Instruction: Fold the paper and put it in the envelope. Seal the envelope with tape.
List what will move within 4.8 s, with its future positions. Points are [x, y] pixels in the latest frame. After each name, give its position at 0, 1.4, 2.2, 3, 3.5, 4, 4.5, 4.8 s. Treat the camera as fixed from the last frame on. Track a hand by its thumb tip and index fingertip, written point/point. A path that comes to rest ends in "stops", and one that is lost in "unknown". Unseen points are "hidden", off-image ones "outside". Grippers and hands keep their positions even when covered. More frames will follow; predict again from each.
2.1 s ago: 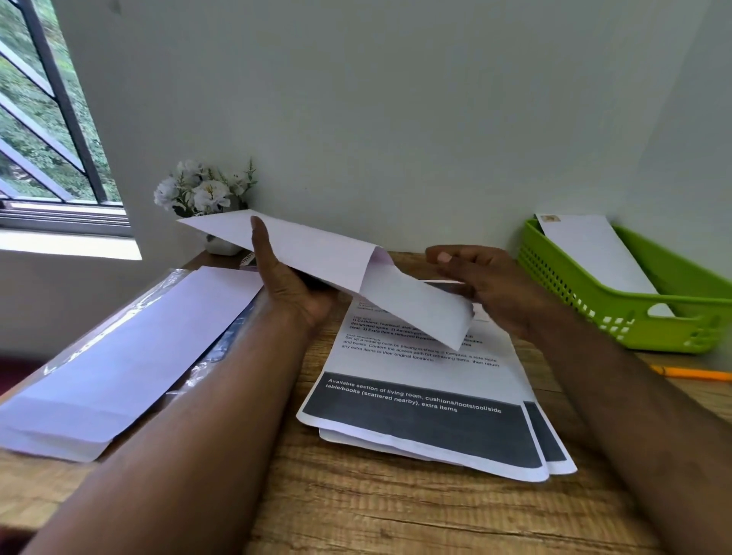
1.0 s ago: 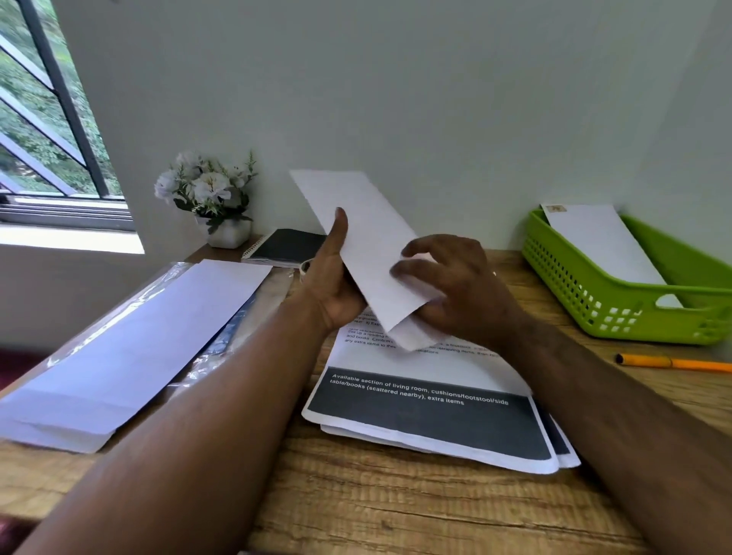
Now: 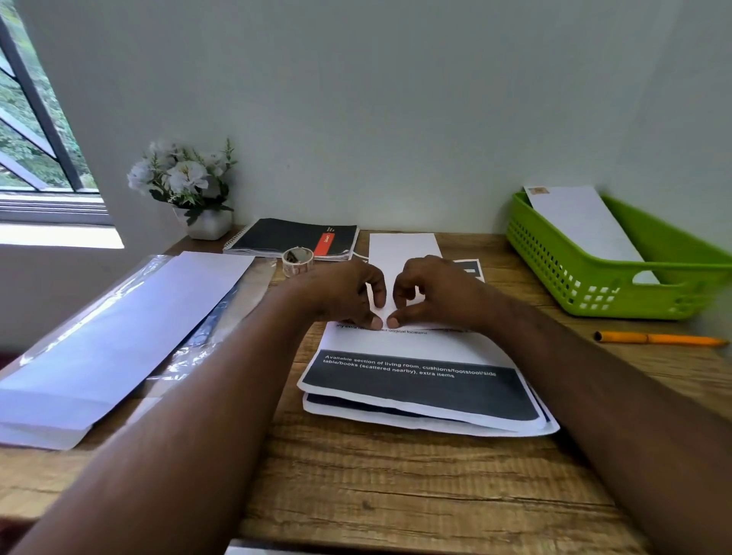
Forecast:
long white envelope: [403, 259] [414, 280] [412, 264] [409, 262] [423, 216] [398, 271] [380, 310] [375, 310]
roll of stamp tape: [297, 262] [297, 262] [297, 262] [297, 262] [297, 262] [300, 262] [303, 261] [313, 246]
left hand: [379, 324]/[383, 307] [384, 321]/[387, 314] [439, 319]/[425, 309] [443, 306]/[438, 299] [396, 230]/[413, 219] [298, 247]/[299, 226] [300, 262]/[291, 242] [316, 247]/[313, 244]
right hand: [385, 322]/[399, 308] [461, 333]/[468, 322] [460, 329]/[449, 308] [454, 248]/[454, 248] [457, 237]/[453, 234] [477, 254]/[489, 226] [413, 293]/[413, 274] [406, 311]/[400, 281]

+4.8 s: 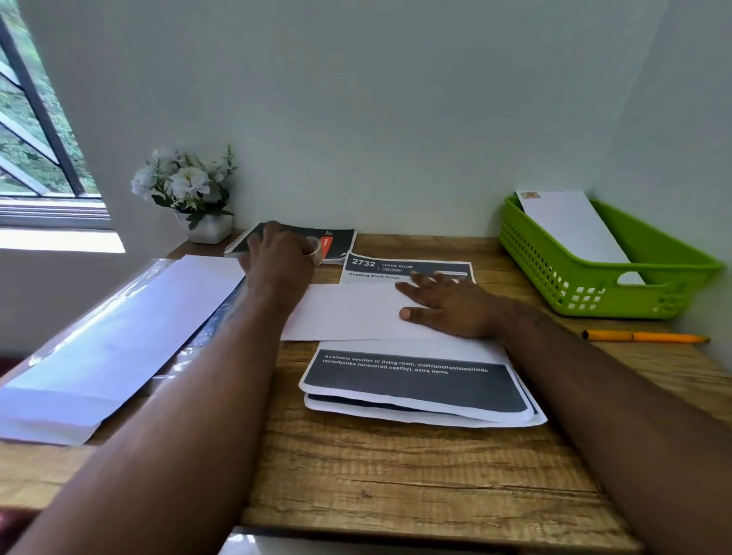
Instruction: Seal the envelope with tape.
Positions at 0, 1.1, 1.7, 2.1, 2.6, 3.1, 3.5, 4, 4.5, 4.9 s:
long white envelope: [372, 311] [395, 310] [395, 310] [395, 310] [395, 310] [355, 314] stops
roll of stamp tape: [312, 249] [399, 248] [398, 249] [353, 244] [321, 258] [290, 271] stops
small red stamp: hidden hidden [410, 250] [416, 238] [410, 261] [456, 277] [444, 284] [443, 292] stops
left hand: [315, 250]/[312, 247] [400, 273]/[401, 258] [401, 274]/[402, 262] [357, 251]/[363, 247] [321, 262]/[320, 227] [402, 299]/[414, 295] [437, 314]/[423, 303] [435, 306]/[436, 277] [435, 305]/[442, 276] [432, 305]/[446, 283]
right hand: [402, 312]/[396, 283] [407, 261]/[411, 229] [413, 249]/[413, 241] [415, 234]/[421, 233] [409, 265]/[415, 234] [452, 275]/[458, 275] [438, 286]/[443, 283] [440, 291]/[443, 288] stops

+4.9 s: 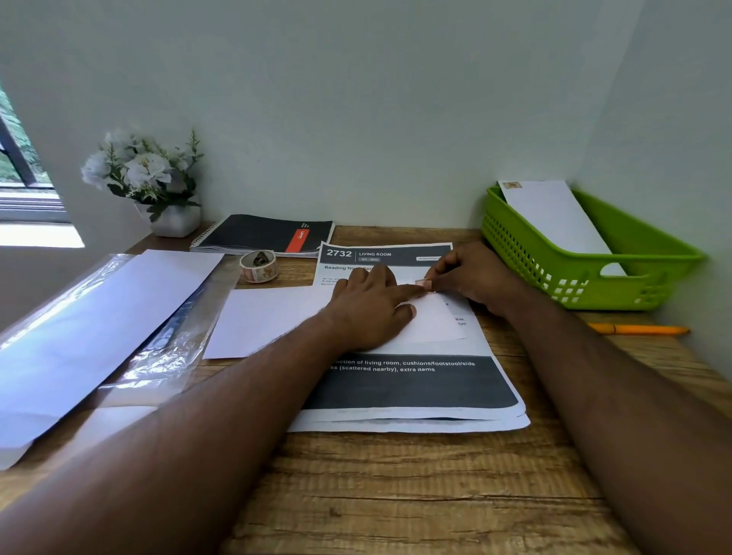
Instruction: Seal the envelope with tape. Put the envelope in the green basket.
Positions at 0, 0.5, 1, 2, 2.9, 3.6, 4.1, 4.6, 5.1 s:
long white envelope: [327, 315] [327, 313] [327, 314] [327, 314] [356, 290] [588, 67] [575, 193] [577, 217] [557, 218]
small red stamp: [424, 286] [425, 287] [425, 288] [425, 288] [415, 222] outside [534, 132] [520, 182] [515, 181]
left hand: [412, 299]/[426, 276] [414, 301]/[426, 284] [414, 303]/[408, 279] [419, 310]/[391, 276] [364, 249]/[347, 245] [520, 68]/[546, 46] [538, 154]/[544, 146] [571, 206]/[543, 208] [508, 189]/[490, 157]
right hand: [421, 285]/[426, 284] [417, 282]/[433, 284] [413, 282]/[439, 284] [415, 282]/[436, 284] [447, 223]/[447, 241] [626, 167]/[653, 124] [647, 220]/[653, 188] [635, 228]/[629, 215] [623, 198]/[615, 204]

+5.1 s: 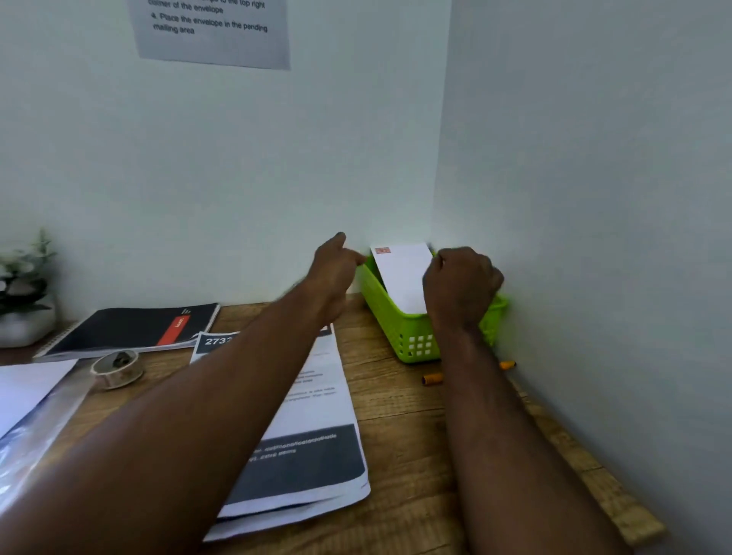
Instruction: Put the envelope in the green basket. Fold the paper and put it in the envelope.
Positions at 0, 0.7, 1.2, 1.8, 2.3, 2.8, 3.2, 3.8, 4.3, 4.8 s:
printed sheet numbered 2732: [292, 400] [267, 406] [272, 414] [272, 406] [268, 410] [273, 414] [275, 413] [273, 416] [269, 410] [258, 367]
left hand: [358, 265]/[344, 239] [236, 356]/[236, 331] [239, 360]/[240, 319] [215, 326]/[228, 306] [224, 339]/[235, 351] [256, 368]/[260, 348] [256, 366]/[258, 347] [252, 367]/[260, 352] [231, 360]/[225, 364] [223, 330]/[226, 324]
right hand: [444, 265]/[442, 270] [278, 370]/[287, 355] [272, 364]/[280, 331] [272, 363]/[279, 303] [295, 361]/[285, 358] [274, 363]/[258, 349] [296, 358]/[295, 350] [276, 365]/[282, 359] [276, 364]/[284, 368] [287, 324]/[277, 314]

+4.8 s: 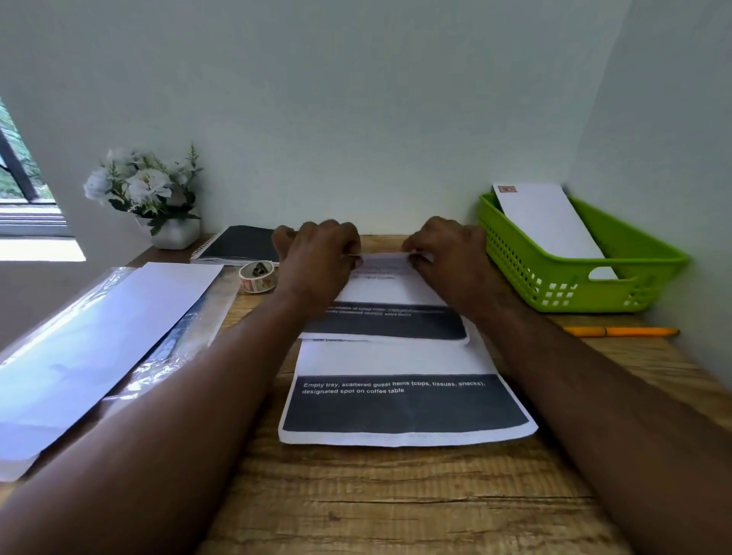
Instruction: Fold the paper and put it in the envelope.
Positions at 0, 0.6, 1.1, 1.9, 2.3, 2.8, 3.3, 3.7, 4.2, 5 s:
printed sheet numbered 2732: [387, 292] [387, 308] [384, 308] [390, 307] [376, 307] [384, 310] [394, 273] [390, 286] [386, 288] [401, 289]
left hand: [353, 251]/[356, 246] [376, 292]/[376, 273] [380, 286]/[378, 273] [375, 289]/[373, 273] [333, 289]/[326, 281] [363, 279]/[346, 277] [364, 258]/[362, 255] [369, 281]/[375, 275] [380, 287]/[374, 267] [379, 290]/[379, 267]
right hand: [413, 253]/[403, 243] [392, 291]/[394, 289] [388, 291]/[386, 282] [398, 289]/[402, 291] [402, 287]/[404, 295] [400, 295]/[395, 274] [428, 259]/[416, 254] [411, 291]/[399, 288] [390, 286]/[377, 271] [431, 274]/[437, 255]

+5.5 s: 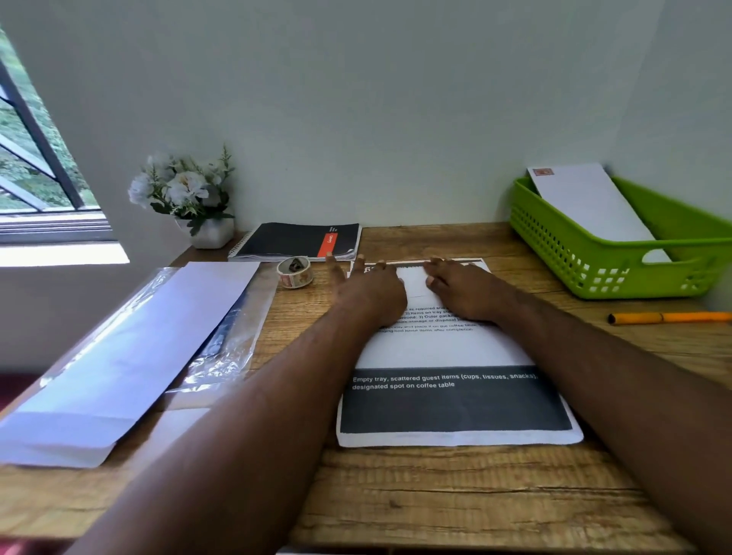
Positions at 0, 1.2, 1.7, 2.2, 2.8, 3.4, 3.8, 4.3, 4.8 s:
long white envelope: [143, 346] [126, 360] [149, 361] [247, 311] [390, 166] [362, 226] [339, 228] [331, 219] [321, 227]
stack of white envelopes: [55, 455] [55, 455] [84, 435] [101, 416] [137, 377] stops
left hand: [395, 277]/[390, 261] [267, 296]/[224, 303] [261, 290]/[248, 279] [245, 235]/[245, 212] [329, 113]/[269, 83] [347, 215]/[344, 212] [320, 194]/[359, 204] [301, 196]/[335, 200] [286, 200]/[331, 204]
right hand: [430, 276]/[426, 263] [371, 328]/[355, 301] [370, 327]/[355, 301] [369, 329]/[355, 299] [404, 256]/[393, 225] [416, 255]/[413, 222] [409, 256]/[396, 255] [405, 241]/[409, 242] [428, 284]/[437, 256]

